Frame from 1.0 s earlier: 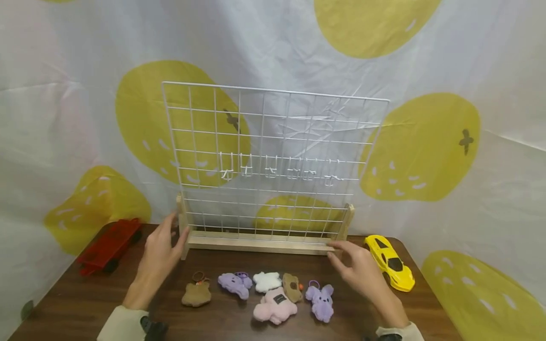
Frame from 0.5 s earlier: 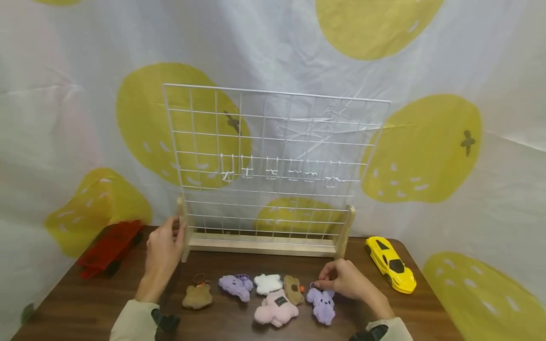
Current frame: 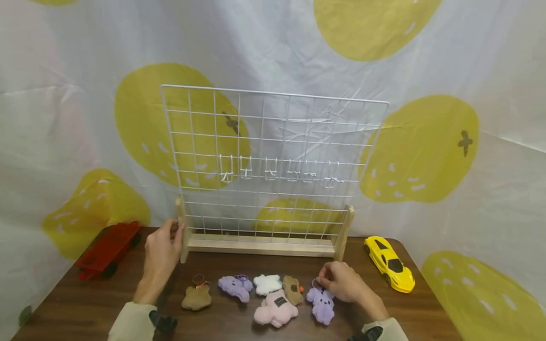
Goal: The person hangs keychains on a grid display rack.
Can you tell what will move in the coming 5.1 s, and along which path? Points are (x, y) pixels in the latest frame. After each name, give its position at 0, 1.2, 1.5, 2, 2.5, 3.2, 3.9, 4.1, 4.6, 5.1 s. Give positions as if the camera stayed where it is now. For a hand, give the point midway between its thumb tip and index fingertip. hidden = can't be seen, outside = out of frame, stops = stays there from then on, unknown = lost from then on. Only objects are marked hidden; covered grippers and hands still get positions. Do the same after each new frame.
purple plush bunny keychain: (322, 305) (317, 292) (318, 295) (317, 295) (315, 254) (331, 218) (329, 206) stops
right hand: (320, 275) (314, 264) (310, 267) (314, 267) (324, 239) (346, 194) (344, 186) (341, 185) (340, 191) (324, 222)

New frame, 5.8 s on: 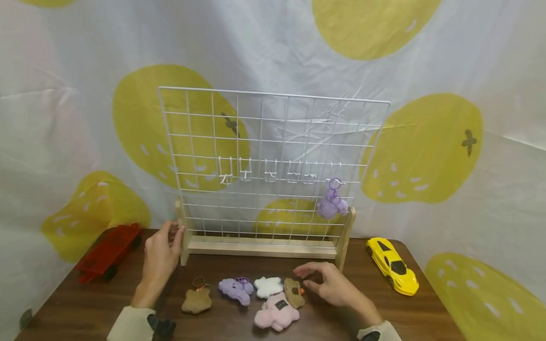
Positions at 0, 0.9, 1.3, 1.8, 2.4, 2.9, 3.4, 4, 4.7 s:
brown plush animal keychain: (293, 292) (288, 295) (287, 295) (287, 297) (288, 292) (291, 293) (292, 283) (305, 287) (305, 287)
right hand: (300, 272) (293, 287) (295, 290) (292, 291) (300, 285) (303, 286) (302, 275) stops

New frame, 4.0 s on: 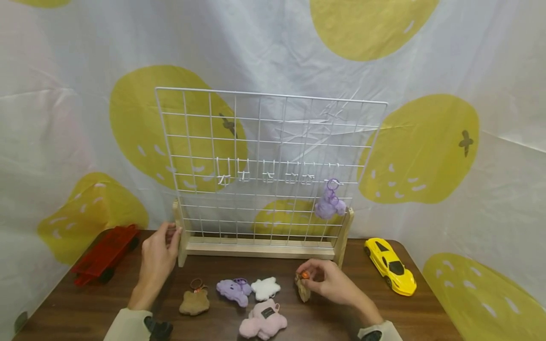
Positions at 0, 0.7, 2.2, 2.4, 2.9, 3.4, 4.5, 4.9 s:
brown plush animal keychain: (303, 288) (303, 288) (295, 256) (303, 244) (305, 211) (300, 202) stops
right hand: (301, 273) (303, 274) (307, 229) (312, 217) (317, 188) (314, 182) (299, 227) (282, 259)

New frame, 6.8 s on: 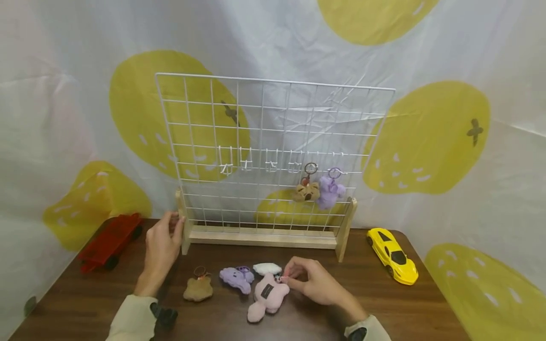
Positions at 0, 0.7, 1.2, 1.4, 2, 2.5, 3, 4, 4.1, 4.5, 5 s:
pink plush keychain: (268, 296) (295, 265) (298, 263) (300, 259) (298, 243) (290, 216) (291, 198) (282, 190) (282, 190) (283, 188) (288, 190)
right hand: (286, 273) (305, 247) (306, 243) (305, 240) (303, 221) (301, 189) (305, 172) (296, 167) (296, 167) (296, 167) (306, 182)

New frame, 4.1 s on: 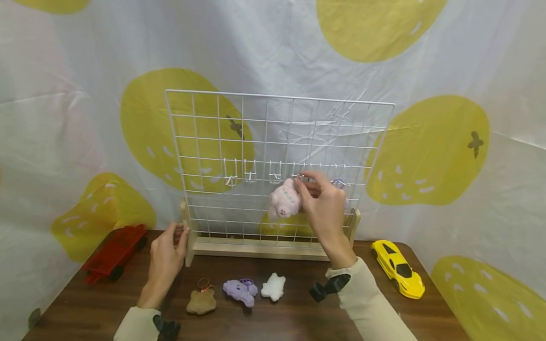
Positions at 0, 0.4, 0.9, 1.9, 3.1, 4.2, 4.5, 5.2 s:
white plush dog keychain: (273, 287) (273, 287) (273, 287) (273, 287) (283, 275) (287, 272) (285, 266) (293, 258)
right hand: (300, 177) (299, 178) (310, 192) (282, 278) (291, 262) (295, 257) (294, 256) (295, 244)

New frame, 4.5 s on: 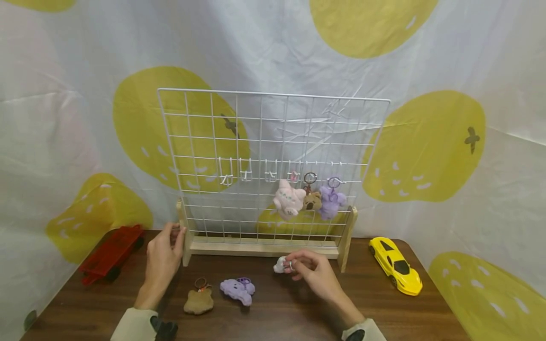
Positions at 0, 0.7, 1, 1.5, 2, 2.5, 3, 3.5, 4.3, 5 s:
white plush dog keychain: (282, 265) (290, 256) (283, 250) (270, 235) (270, 213) (262, 206) (256, 199) (265, 196) stops
right hand: (291, 255) (292, 242) (286, 233) (278, 213) (280, 187) (275, 182) (273, 181) (275, 191) (253, 243) (246, 277)

